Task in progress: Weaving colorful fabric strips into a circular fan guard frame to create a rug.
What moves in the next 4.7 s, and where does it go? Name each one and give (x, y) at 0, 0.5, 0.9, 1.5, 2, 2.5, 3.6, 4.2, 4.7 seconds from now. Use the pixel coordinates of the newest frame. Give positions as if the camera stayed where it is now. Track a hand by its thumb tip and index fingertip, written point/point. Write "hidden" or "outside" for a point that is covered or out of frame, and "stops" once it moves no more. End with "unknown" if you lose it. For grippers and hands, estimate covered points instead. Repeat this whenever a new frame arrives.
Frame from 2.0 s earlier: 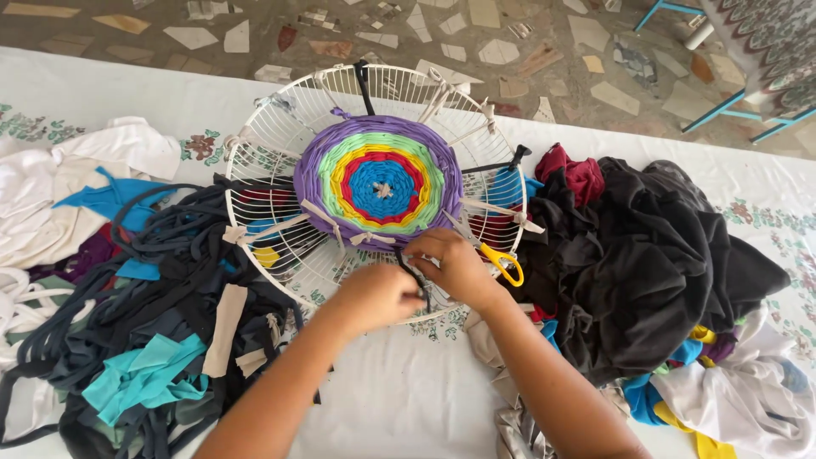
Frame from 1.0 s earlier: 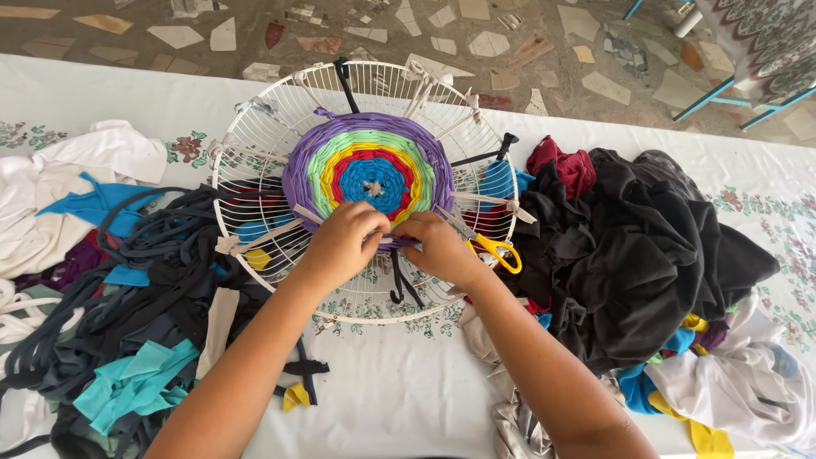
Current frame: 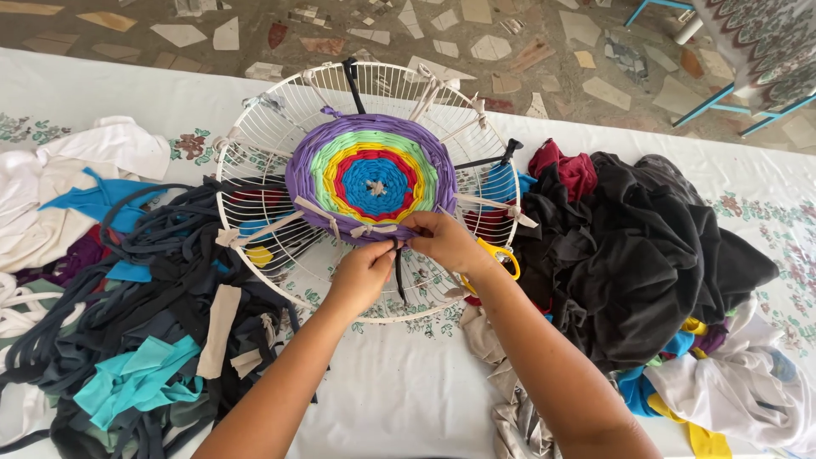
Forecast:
white wire fan guard with woven rug: (372, 190) (373, 191) (376, 190) (368, 190) (371, 193) (367, 191) (379, 215) stops
black fabric strip: (399, 272) (401, 276) (400, 279) (419, 263) (404, 258) (413, 268) (446, 268) (442, 264) (450, 257)
left hand: (393, 252)/(401, 247) (392, 250)/(402, 251) (395, 259)/(403, 261) (432, 282)/(431, 280) (392, 290)/(398, 275) (411, 309)/(428, 297) (439, 274)/(441, 266) (446, 271)/(440, 259) (444, 262)/(436, 255)
right hand: (410, 246)/(397, 233) (416, 241)/(404, 239) (405, 256)/(400, 249) (445, 208)/(438, 228) (414, 266)/(422, 258) (422, 274)/(412, 262) (456, 277)/(447, 280) (454, 265)/(448, 267) (454, 268)/(452, 260)

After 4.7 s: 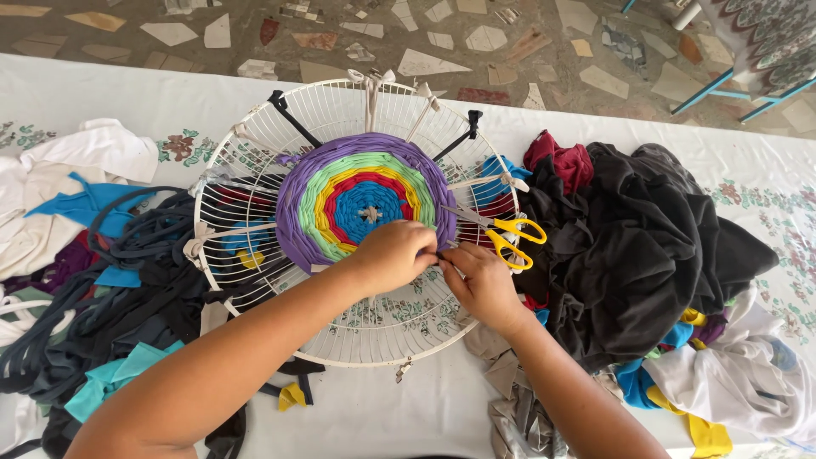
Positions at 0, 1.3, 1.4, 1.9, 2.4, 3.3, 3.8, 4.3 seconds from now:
black fabric strip: (440, 258) (414, 261) (415, 262) (399, 281) (380, 300) (383, 274) (385, 274) (391, 272)
left hand: (434, 263)/(426, 256) (417, 194)/(396, 206) (420, 202)/(392, 218) (395, 300)/(399, 290) (390, 310)/(383, 297) (384, 288)/(387, 284) (382, 282)/(390, 284) (394, 292)/(377, 298)
right hand: (444, 270)/(441, 261) (419, 298)/(437, 305) (418, 299)/(435, 306) (407, 318)/(406, 305) (390, 290)/(388, 289) (399, 269)/(400, 269) (395, 286)/(395, 278) (396, 239)/(389, 256)

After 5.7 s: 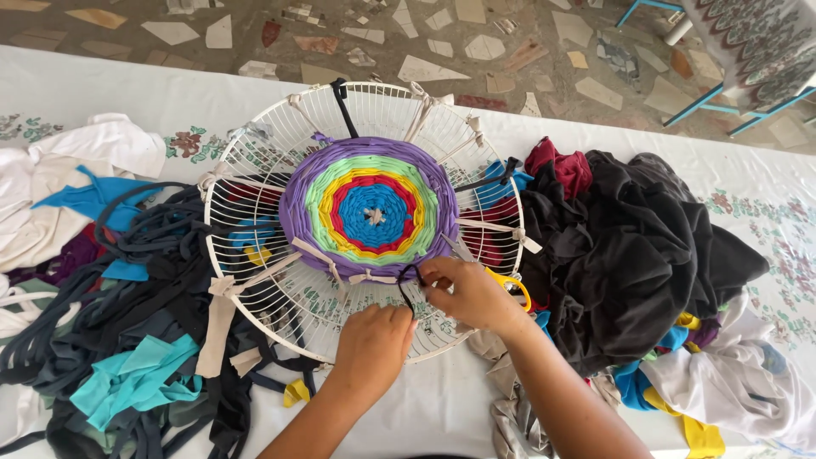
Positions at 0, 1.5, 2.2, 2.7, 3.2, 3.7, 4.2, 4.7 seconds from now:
yellow-handled scissors: (497, 282) (497, 282) (497, 282) (497, 282) (497, 282) (521, 258) (515, 269) (515, 269)
black fabric strip: (405, 283) (442, 266) (442, 269) (418, 269) (425, 269) (372, 289) stops
beige fabric strip: hidden hidden hidden hidden hidden (457, 297) (429, 300) (409, 304)
left hand: (418, 325)/(404, 329) (413, 271)/(419, 263) (429, 276)/(418, 272) (417, 221)/(383, 235) (401, 213)/(387, 222) (417, 369)/(415, 314) (436, 333)/(427, 319) (352, 278)/(347, 275)
right hand: (425, 292)/(421, 279) (427, 279)/(429, 270) (435, 276)/(431, 272) (412, 298)/(432, 303) (427, 297)/(437, 284) (508, 271)/(491, 237) (461, 290)/(452, 276) (432, 309)/(458, 318)

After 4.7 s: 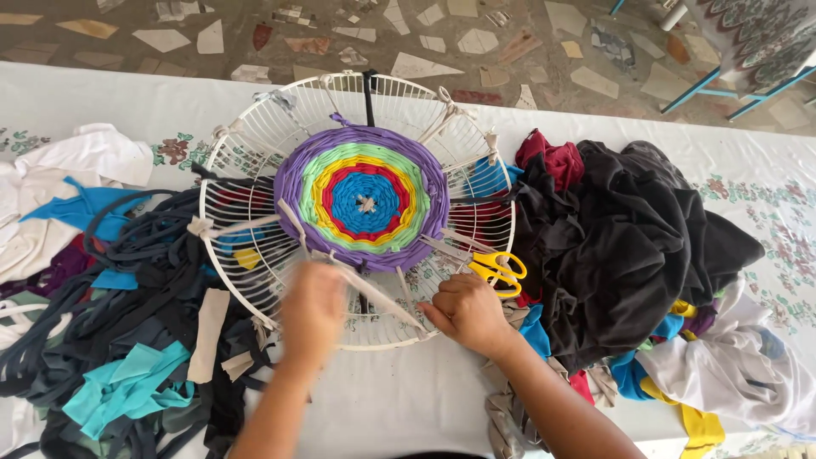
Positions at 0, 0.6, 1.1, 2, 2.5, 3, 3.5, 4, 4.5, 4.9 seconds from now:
yellow-handled scissors: (482, 265) (482, 265) (482, 265) (468, 273) (467, 272) (432, 333) (424, 323) (427, 318) (428, 262) (433, 214)
beige fabric strip: (398, 303) (385, 284) (402, 291) (390, 292) (367, 292) (364, 281) (379, 285) (383, 284) (370, 289) (379, 283)
small beige fabric scrap: hidden hidden hidden hidden hidden hidden hidden hidden (348, 357) (349, 392)
left hand: (340, 279)/(335, 276) (401, 321)/(385, 297) (384, 306)/(380, 297) (394, 336)/(385, 332) (353, 325)/(351, 328) (350, 299)/(363, 297) (373, 306)/(390, 298) (379, 306)/(392, 304) (353, 323)/(359, 334) (375, 302)/(370, 300)
right hand: (421, 308)/(448, 315) (396, 314)/(394, 306) (403, 256)/(396, 262) (487, 299)/(483, 261) (488, 297)/(488, 263) (481, 349)/(432, 343) (457, 342)/(417, 349) (465, 321)/(419, 336) (429, 295)/(423, 272) (458, 233)/(452, 221)

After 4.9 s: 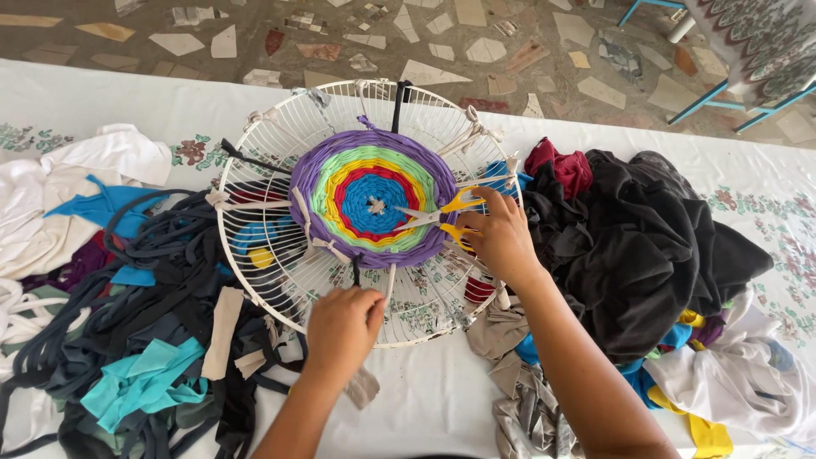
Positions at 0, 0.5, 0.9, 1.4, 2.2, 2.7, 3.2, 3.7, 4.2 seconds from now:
beige fabric strip: (389, 284) (424, 272) (414, 271) (409, 263) (409, 268) (408, 264) (413, 273) (415, 270) (419, 270)
left hand: (385, 304)/(379, 301) (443, 318)/(439, 314) (418, 289)/(414, 288) (404, 262)/(409, 264) (409, 270)/(406, 272) (402, 264)/(402, 265) (406, 272)/(410, 272) (404, 259)/(410, 269) (411, 272)/(410, 275)
right hand: (467, 236)/(461, 224) (423, 269)/(426, 266) (417, 271)/(419, 263) (417, 272)/(419, 269) (416, 275)/(416, 265) (418, 269)/(425, 268) (415, 272)/(415, 269) (418, 273)/(422, 269) (428, 264)/(431, 262)

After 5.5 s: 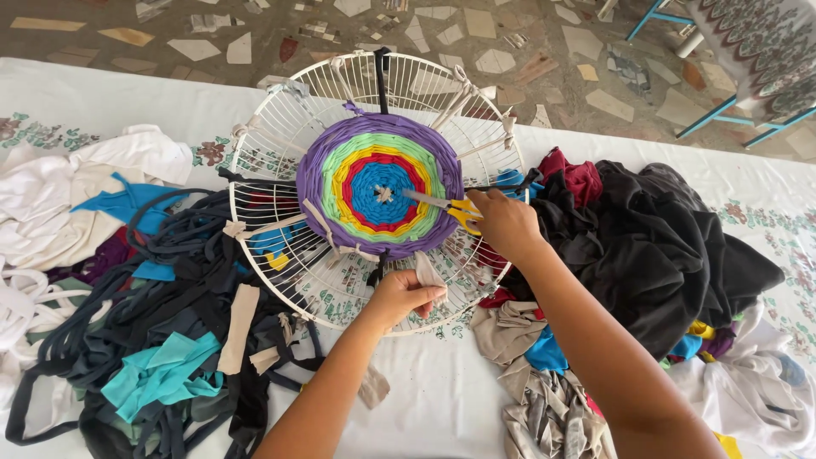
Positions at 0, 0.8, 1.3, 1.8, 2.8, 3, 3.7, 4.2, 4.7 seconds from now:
yellow-handled scissors: (455, 208) (481, 336) (470, 260) (467, 257) (476, 254) (476, 272) (462, 331) (478, 341) (467, 330)
left hand: (441, 292)/(442, 293) (426, 276)/(431, 271) (429, 282)/(433, 274) (426, 278)/(433, 272) (437, 292)/(442, 286) (431, 285)/(435, 283) (426, 274)/(431, 270) (426, 275)/(431, 273) (432, 283)/(435, 267)
right hand: (482, 221)/(471, 194) (482, 357)/(478, 332) (441, 295)/(452, 257) (445, 291)/(453, 255) (450, 286)/(458, 255) (460, 300)/(463, 267) (470, 360)/(472, 326) (473, 364)/(472, 344) (460, 351)/(460, 329)

